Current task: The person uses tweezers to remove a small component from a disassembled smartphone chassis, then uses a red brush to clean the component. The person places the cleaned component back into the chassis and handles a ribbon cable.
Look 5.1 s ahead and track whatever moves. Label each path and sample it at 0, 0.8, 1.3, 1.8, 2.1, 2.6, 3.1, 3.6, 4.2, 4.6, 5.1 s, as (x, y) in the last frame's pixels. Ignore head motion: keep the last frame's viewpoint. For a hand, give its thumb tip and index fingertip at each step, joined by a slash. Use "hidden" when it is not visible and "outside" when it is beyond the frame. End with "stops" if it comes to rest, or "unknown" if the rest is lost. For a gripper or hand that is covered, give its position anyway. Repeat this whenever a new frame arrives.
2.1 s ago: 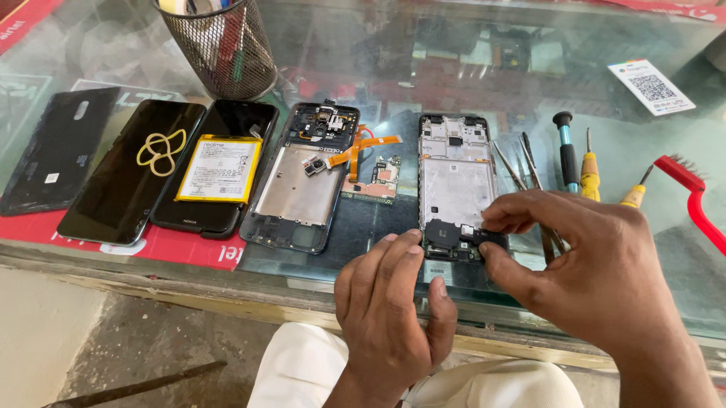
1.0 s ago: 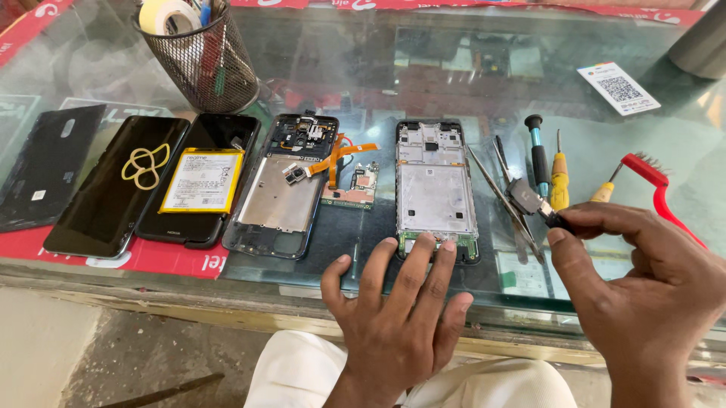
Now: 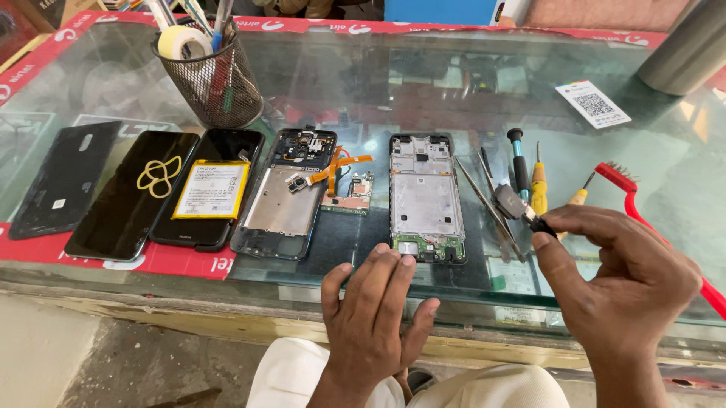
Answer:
small black speaker module: (518, 209) (486, 181) (475, 197) stops
orange ribbon cable: (338, 165) (338, 165) (338, 165) (338, 165) (338, 165) (350, 169) (343, 169) (366, 146) (446, 196) (417, 191) (404, 197)
left hand: (433, 298)/(410, 258) (441, 302)/(424, 256) (435, 301)/(424, 257) (353, 198)/(345, 189) (339, 166)/(313, 173) (336, 172)/(329, 166) (327, 177)/(327, 150) (373, 181)/(381, 170) (447, 222)/(458, 186) (419, 213)/(423, 183) (405, 228)/(415, 190)
right hand: (547, 228)/(561, 210) (509, 203)/(518, 194) (497, 219)/(508, 213) (482, 227)/(490, 224) (476, 230)/(483, 224) (475, 231)/(482, 225) (478, 229)/(484, 225) (477, 230)/(484, 224) (488, 245)/(476, 228) (480, 245)/(471, 231) (478, 244)/(472, 230)

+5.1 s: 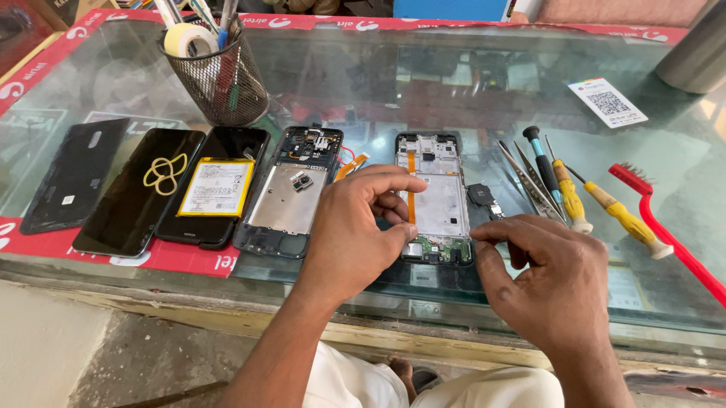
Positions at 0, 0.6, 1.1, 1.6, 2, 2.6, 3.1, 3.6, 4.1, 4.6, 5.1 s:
orange ribbon cable with black back: (347, 169) (347, 169) (347, 169) (347, 169) (347, 169) (347, 169) (345, 173) (349, 167) (353, 141) (479, 236) (471, 233)
left hand: (411, 228)/(421, 190) (411, 230)/(421, 190) (413, 233)/(424, 195) (408, 230)/(423, 196) (401, 227)/(425, 193) (331, 187)/(331, 161) (336, 202)/(333, 192) (341, 184)/(330, 180) (348, 158)/(338, 161) (458, 247)/(464, 234) (430, 252)/(430, 216)
right hand: (486, 245)/(480, 230) (478, 252)/(472, 234) (477, 251)/(471, 235) (476, 248)/(470, 233) (479, 249)/(473, 233) (476, 248)/(474, 232) (479, 246)/(475, 233) (477, 247)/(473, 233) (478, 243)/(477, 231) (492, 239)/(500, 225) (515, 219)/(518, 215)

